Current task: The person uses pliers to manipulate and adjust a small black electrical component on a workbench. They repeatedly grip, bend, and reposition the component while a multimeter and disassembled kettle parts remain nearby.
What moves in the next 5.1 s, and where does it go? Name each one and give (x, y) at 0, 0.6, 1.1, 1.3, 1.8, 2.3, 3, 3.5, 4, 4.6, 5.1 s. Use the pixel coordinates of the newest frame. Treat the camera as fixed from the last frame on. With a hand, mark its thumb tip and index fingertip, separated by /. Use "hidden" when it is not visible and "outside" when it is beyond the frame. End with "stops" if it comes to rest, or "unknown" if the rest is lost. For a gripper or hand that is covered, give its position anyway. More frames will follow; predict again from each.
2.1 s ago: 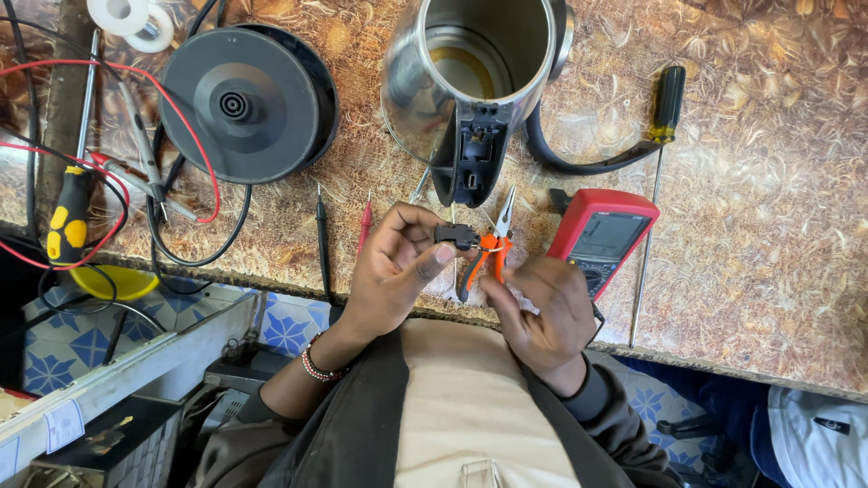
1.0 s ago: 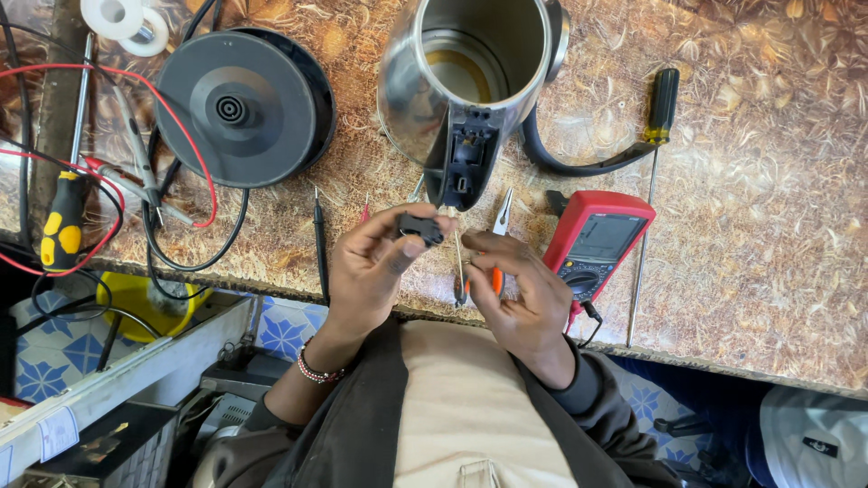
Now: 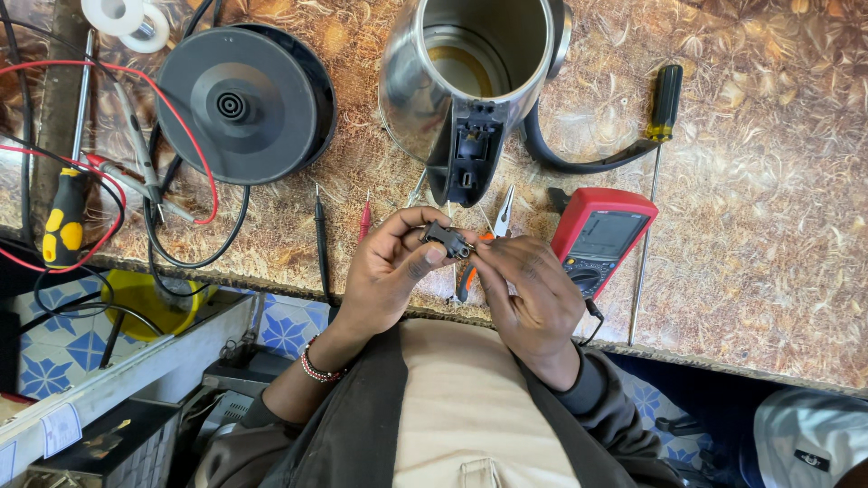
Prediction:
small black electrical switch: (446, 240) (442, 239) (448, 247) (451, 248) (452, 245) (453, 254) (469, 269) (466, 263) stops
orange-handled needle-nose pliers: (492, 240) (492, 240) (492, 240) (492, 240) (492, 240) (494, 240) (552, 295) stops
white wire with terminal: hidden hidden hidden hidden (492, 232) (489, 230) (515, 237) stops
white wire with terminal: (473, 247) (473, 247) (473, 248) hidden hidden hidden (463, 226) stops
left hand: (445, 247)/(450, 217) (441, 247)/(455, 216) (442, 247)/(456, 231) (447, 247)/(459, 233) (449, 250)/(459, 225) (436, 254)/(465, 246) (477, 289)/(475, 249) (479, 280)/(481, 248) (477, 277)/(484, 250) stops
right hand: (477, 254)/(474, 248) (482, 259)/(480, 240) (483, 252)/(478, 245) (485, 250)/(478, 244) (498, 248)/(499, 216) (471, 297)/(497, 259) (528, 309)/(547, 313) (529, 300)/(534, 294) (522, 294)/(532, 293) (527, 297)/(537, 298) (527, 297)/(537, 301)

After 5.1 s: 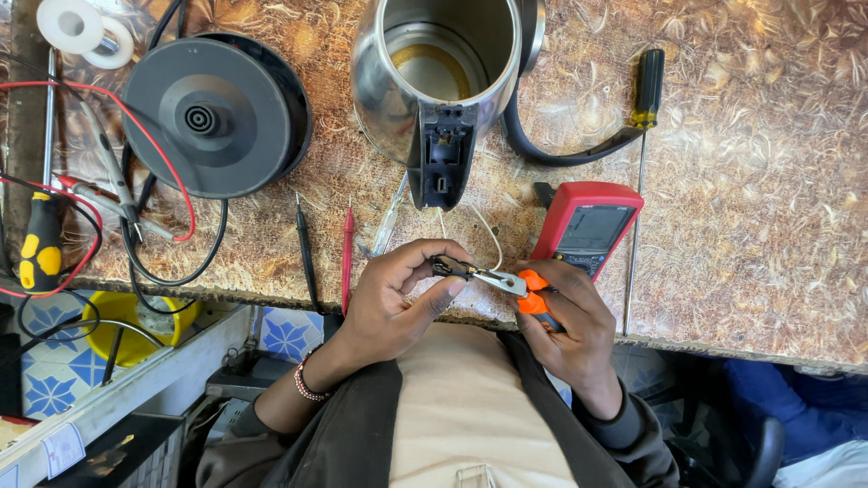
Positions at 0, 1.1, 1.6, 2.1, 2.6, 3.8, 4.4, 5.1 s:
small black electrical switch: (450, 267) (453, 268) (452, 268) (426, 253) (439, 261) (429, 258) (375, 247) (358, 253)
orange-handled needle-nose pliers: (532, 291) (534, 295) (534, 294) (523, 303) (485, 236) (470, 242) stops
white wire with terminal: (496, 240) (496, 242) (496, 242) (474, 244) (486, 254) (470, 260) (487, 258) hidden
left hand: (460, 281)/(467, 255) (458, 282)/(470, 257) (460, 283)/(471, 256) (433, 269)/(437, 247) (446, 277)/(451, 255) (441, 275)/(450, 248) (401, 263)/(411, 252) (411, 244)/(418, 230)
right hand: (510, 298)/(521, 301) (520, 292)/(532, 299) (519, 294)/(531, 295) (519, 327)/(518, 307) (459, 272)/(483, 247) (472, 268)/(471, 256) (453, 243)/(446, 235) (449, 254)/(446, 220)

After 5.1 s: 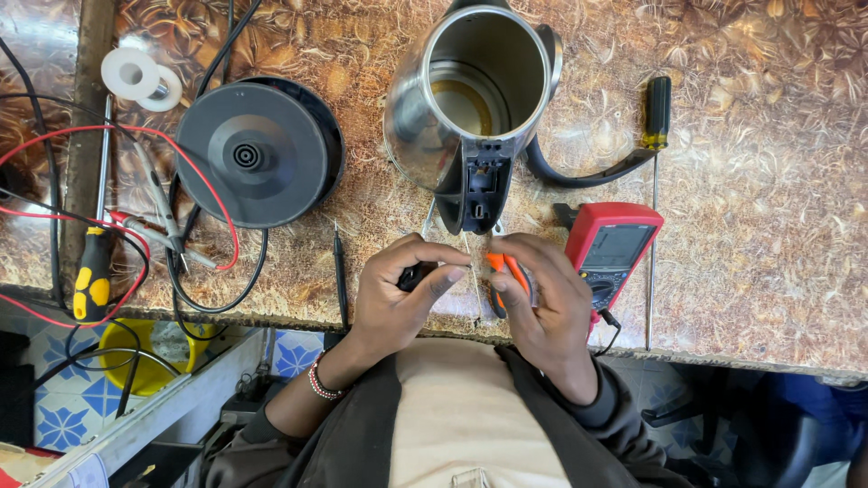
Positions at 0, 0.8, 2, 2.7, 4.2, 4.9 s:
small black electrical switch: (414, 277) (419, 286) (427, 289) (428, 290) (430, 296) (420, 285)
orange-handled needle-nose pliers: (499, 262) (537, 297) (538, 300) (544, 297) (544, 299) (509, 261)
left hand: (463, 267)/(469, 254) (465, 287)/(469, 278) (471, 293)/(482, 280) (474, 298)/(482, 289) (475, 298)/(482, 292) (473, 283)/(470, 269)
right hand: (499, 275)/(494, 243) (544, 313)/(549, 298) (527, 300)/(531, 302) (531, 295)/(543, 295) (534, 297)/(542, 296) (482, 299)/(506, 280)

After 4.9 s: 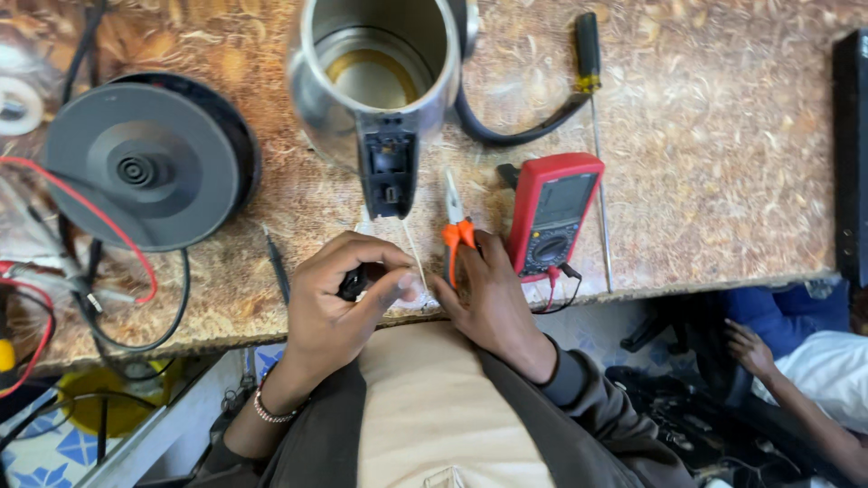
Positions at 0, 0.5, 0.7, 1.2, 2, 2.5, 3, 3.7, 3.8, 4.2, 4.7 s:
small black electrical switch: (354, 283) (383, 286) (379, 280) (392, 268) (375, 264) (376, 266) (389, 270) (381, 264) (385, 266) (385, 266) (356, 262)
white wire with terminal: hidden hidden hidden (423, 270) (415, 267) (416, 265) (418, 269) (414, 264) (415, 263) (415, 261) (410, 251)
left hand: (411, 270)/(405, 256) (432, 286)/(430, 272) (410, 279)/(422, 255) (389, 283)/(391, 240) (379, 279)/(366, 249) (382, 282)/(367, 256) (393, 287)/(382, 258) (381, 274)/(373, 237) (387, 276)/(377, 245) (392, 279)/(384, 251) (355, 273)/(355, 245)
right hand: (435, 279)/(457, 254) (426, 292)/(423, 267) (420, 282)/(423, 270) (426, 273)/(427, 264) (418, 265)/(417, 263) (419, 265)/(417, 262) (423, 269)/(423, 259) (419, 271)/(414, 257) (420, 265)/(415, 255) (419, 260)/(410, 254) (451, 267)/(441, 252)

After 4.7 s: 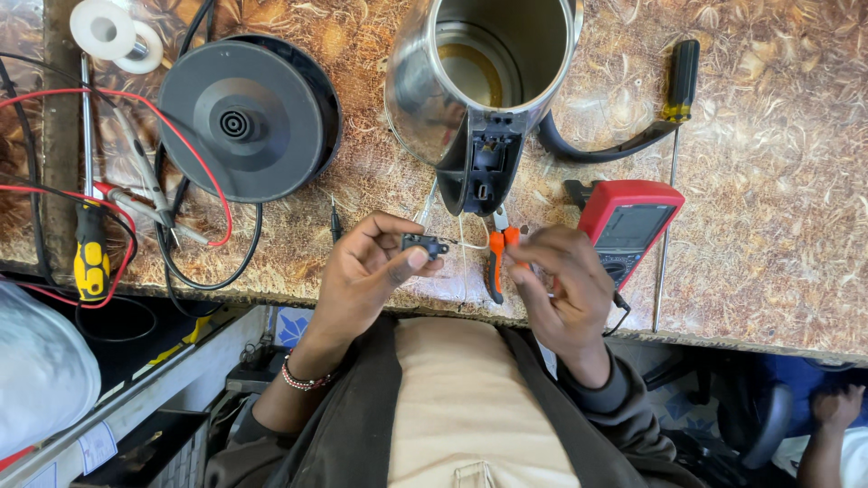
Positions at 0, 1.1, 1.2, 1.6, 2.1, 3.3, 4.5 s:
small black electrical switch: (423, 245) (460, 237) (460, 238) (461, 240) (463, 241) (445, 233) (461, 267)
orange-handled needle-nose pliers: (503, 239) (503, 239) (503, 239) (503, 239) (503, 239) (503, 239) (531, 302)
white wire with terminal: (477, 245) (503, 248) (505, 244) (506, 240) (507, 240) (491, 241) (509, 237)
white wire with terminal: (462, 262) (477, 268) (479, 260) (485, 254) (490, 251) (479, 251) (502, 236)
left hand: (422, 256)/(424, 229) (450, 243)/(454, 236) (451, 241)/(454, 240) (454, 246)/(450, 240) (457, 249)/(452, 241) (434, 245)/(436, 225) (465, 282)/(453, 262)
right hand: (518, 269)/(512, 252) (471, 279)/(479, 268) (484, 268)/(480, 260) (492, 266)/(491, 262) (498, 257)/(491, 252) (515, 274)/(528, 271) (520, 314)/(522, 303)

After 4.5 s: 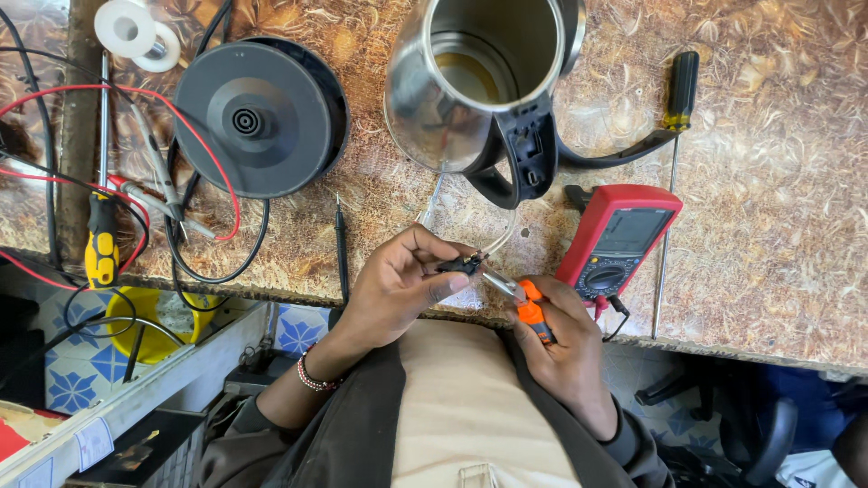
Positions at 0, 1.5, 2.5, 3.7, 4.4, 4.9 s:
small black electrical switch: (458, 266) (474, 264) (472, 260) (471, 251) (479, 256) (480, 257)
left hand: (463, 281)/(451, 260) (478, 283)/(468, 257) (481, 273)/(481, 247) (464, 250)/(484, 237) (469, 256)/(490, 243) (470, 255)/(490, 244)
right hand: (516, 315)/(519, 304) (519, 291)/(530, 309) (524, 293)/(535, 305) (509, 285)/(515, 290) stops

